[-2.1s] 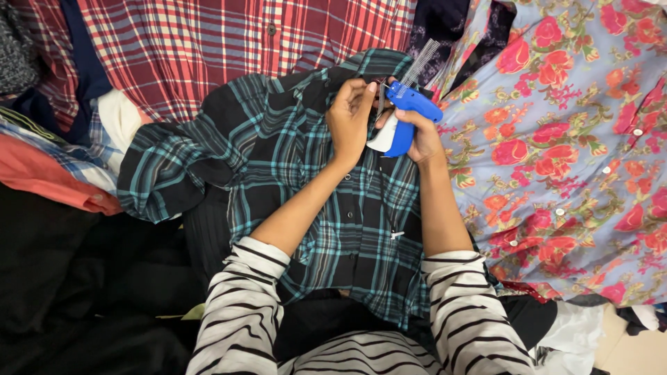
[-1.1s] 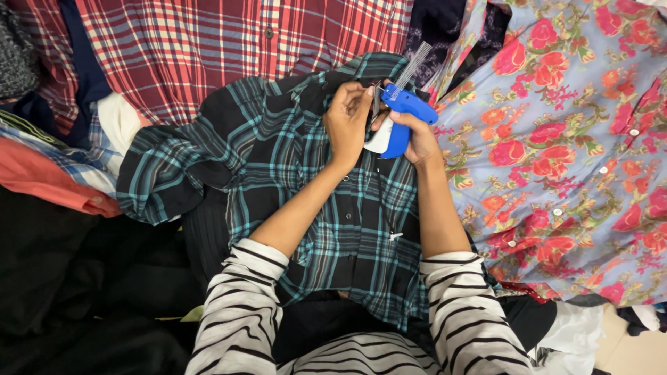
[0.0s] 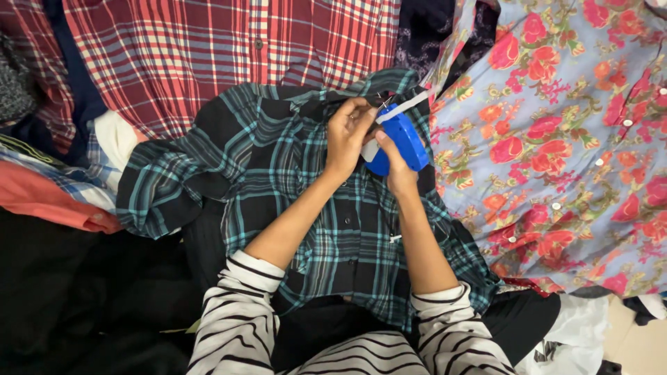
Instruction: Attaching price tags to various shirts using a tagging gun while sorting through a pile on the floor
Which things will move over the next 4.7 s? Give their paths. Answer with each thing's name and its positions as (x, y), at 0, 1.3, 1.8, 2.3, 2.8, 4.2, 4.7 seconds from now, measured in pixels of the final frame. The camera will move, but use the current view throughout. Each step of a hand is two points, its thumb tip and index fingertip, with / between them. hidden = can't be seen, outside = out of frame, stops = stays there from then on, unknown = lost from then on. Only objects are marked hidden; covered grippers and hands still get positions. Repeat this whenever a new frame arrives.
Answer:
blue tagging gun: (397, 141) (392, 130) (373, 222) (363, 278) (390, 272) (425, 187) (508, 151)
teal and black plaid shirt: (323, 203) (323, 201) (324, 194) (336, 197) (346, 205) (346, 213) (360, 222)
black and white striped tag: (379, 108) (367, 104) (365, 102) (369, 101) (404, 144) stops
left hand: (370, 108)/(370, 104) (361, 96)/(362, 92) (355, 86)/(352, 82) (357, 98)/(354, 77) (351, 137)/(347, 107) (242, 173)/(235, 145) (78, 131)/outside
right hand: (374, 134)/(382, 133) (363, 120)/(370, 120) (346, 218)/(350, 215) (344, 305)/(368, 272) (402, 301)/(405, 267) (410, 210)/(424, 181) (489, 189)/(527, 137)

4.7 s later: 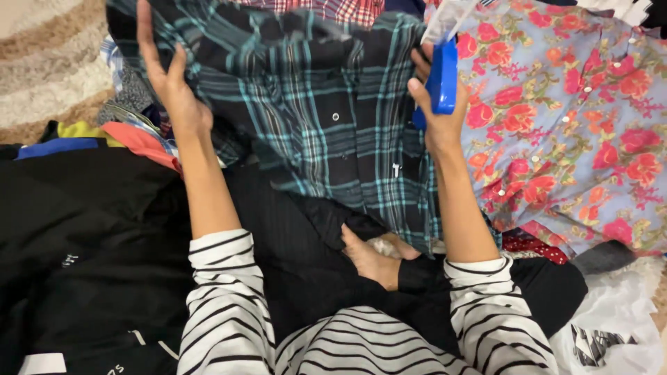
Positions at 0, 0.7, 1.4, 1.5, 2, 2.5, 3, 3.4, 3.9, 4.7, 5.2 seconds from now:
blue tagging gun: (441, 79) (350, 260) (361, 256) stops
teal and black plaid shirt: (328, 109) (329, 127) (329, 131) (329, 129) (328, 116) (376, 169) (390, 170) (376, 175) (418, 188) (621, 104) (581, 131)
left hand: (182, 42)/(139, 10) (266, 111)/(255, 118) (257, 117)/(258, 120) (257, 116)/(258, 121) (258, 119)/(254, 115) (242, 153)/(262, 146) (266, 151)/(259, 140) (265, 157)/(260, 142) (281, 145)/(268, 119) outside (468, 94)/(452, 74)
right hand: (411, 82)/(430, 47) (361, 273)/(348, 244) (402, 192)/(413, 182) (398, 187)/(415, 172) (405, 150)/(399, 163) (561, 231)/(536, 227) (553, 204)/(583, 203) (457, 214)/(464, 217) (584, 207)/(568, 219) outside (634, 202)/(651, 208)

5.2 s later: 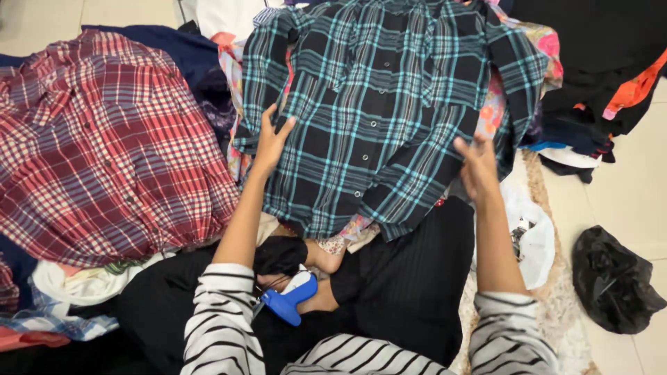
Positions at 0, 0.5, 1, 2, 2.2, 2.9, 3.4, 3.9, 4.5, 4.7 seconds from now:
teal and black plaid shirt: (380, 109) (372, 123) (339, 138) stops
red plaid shirt: (104, 151) (104, 151) (104, 151) (104, 151) (104, 151) (122, 247) (147, 218) (148, 228) (167, 219) (174, 226)
left hand: (293, 117)/(274, 104) (260, 158)/(246, 138) (177, 224)/(171, 216) (102, 255)/(102, 259) (91, 272)/(70, 273) (42, 364)/(87, 330) (55, 313)/(89, 293) (88, 324)/(101, 318) (125, 299)/(119, 288) (42, 304)/(72, 278)
right hand: (457, 136)/(473, 132) (452, 188)/(489, 166) (328, 200)/(325, 190) (208, 209)/(212, 207) (218, 196)/(222, 196) (245, 218)/(251, 229) (213, 200)/(237, 186) (284, 159)/(262, 156) (219, 209)/(225, 206) (253, 162)/(261, 156)

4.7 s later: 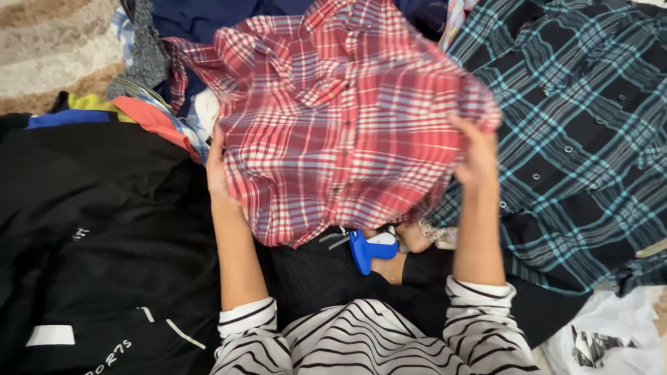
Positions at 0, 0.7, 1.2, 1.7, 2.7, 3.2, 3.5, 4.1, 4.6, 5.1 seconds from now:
red plaid shirt: (344, 125) (425, 131) (409, 151) (401, 170) (371, 206) (372, 176) (370, 185) stops
left hand: (222, 121)/(243, 116) (315, 110)/(315, 100) (296, 164)/(292, 141) (284, 187)/(270, 153) (339, 125)/(341, 121) (302, 86)/(296, 70) (371, 142)/(374, 133) (359, 152)/(356, 126) stops
right hand: (446, 112)/(454, 112) (546, 154)/(567, 135) (499, 208)/(509, 187) (481, 246)/(508, 226) (428, 177)/(420, 169) (474, 132)/(481, 112) (425, 153)/(424, 139) (401, 184)/(397, 174) (390, 288)/(393, 283) (408, 288)/(411, 277)

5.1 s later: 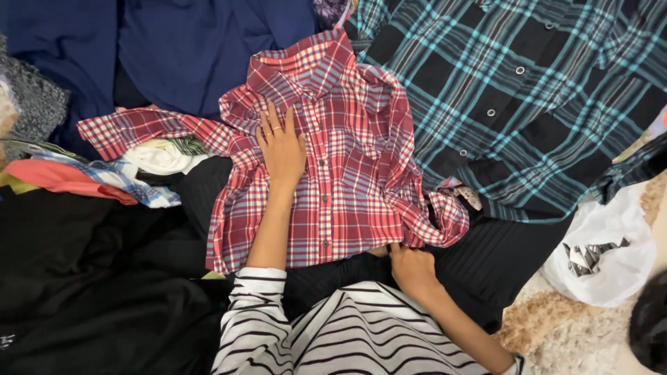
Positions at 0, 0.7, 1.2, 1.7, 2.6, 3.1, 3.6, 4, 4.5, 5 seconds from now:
blue tagging gun: hidden (348, 254) (380, 266) (383, 210) (366, 212) (366, 212) (366, 212) (366, 212) (366, 212) (357, 214)
black and white striped tag: hidden hidden hidden hidden hidden hidden (570, 255) (601, 258) (456, 197) (316, 189)
left hand: (303, 136)/(290, 108) (301, 137)/(287, 110) (299, 138)/(287, 112) (300, 139)/(287, 111) (306, 125)/(310, 121) (517, 225)/(538, 229) (544, 271)/(556, 263) (579, 264)/(599, 250) (458, 192)/(457, 185) (306, 170)/(307, 170)
right hand: (394, 256)/(395, 244) (345, 252)/(349, 229) (394, 286)/(397, 248) (383, 237)/(391, 198) (445, 194)/(446, 187) (601, 247)/(610, 243) (559, 260)/(572, 256) (612, 263)/(616, 263) (464, 208)/(461, 209) (374, 236)/(367, 192)

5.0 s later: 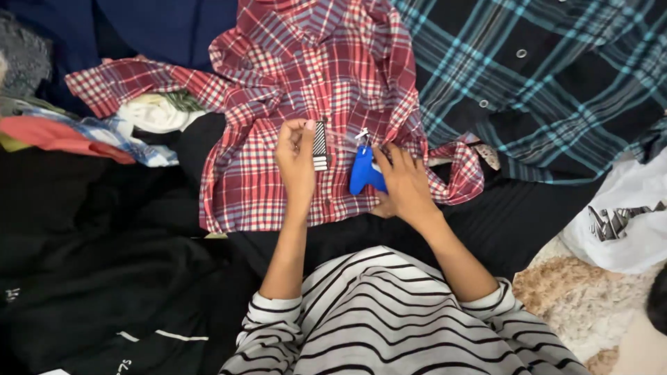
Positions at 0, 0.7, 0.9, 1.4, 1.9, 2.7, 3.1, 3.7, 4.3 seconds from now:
blue tagging gun: (365, 173) (364, 205) (356, 209) (352, 204) (367, 214) (381, 153) (384, 153) (385, 153) (386, 167)
black and white striped tag: (319, 145) (329, 144) (328, 140) (317, 134) (299, 142) (330, 147) (338, 148) (340, 149) (352, 163)
left hand: (308, 124)/(309, 124) (319, 125)/(323, 118) (317, 121)/(321, 114) (307, 115)/(311, 107) (293, 117)/(286, 106) (317, 125)/(317, 111) (320, 127)/(322, 111) (322, 129)/(324, 111) (354, 146)/(347, 116)
right hand: (383, 196)/(376, 150) (389, 191)/(387, 173) (375, 181)/(369, 168) (362, 228)/(358, 192) (369, 236)/(367, 206) (356, 159)/(362, 143) (363, 155)/(367, 145) (362, 154)/(363, 146) (357, 179)/(353, 176)

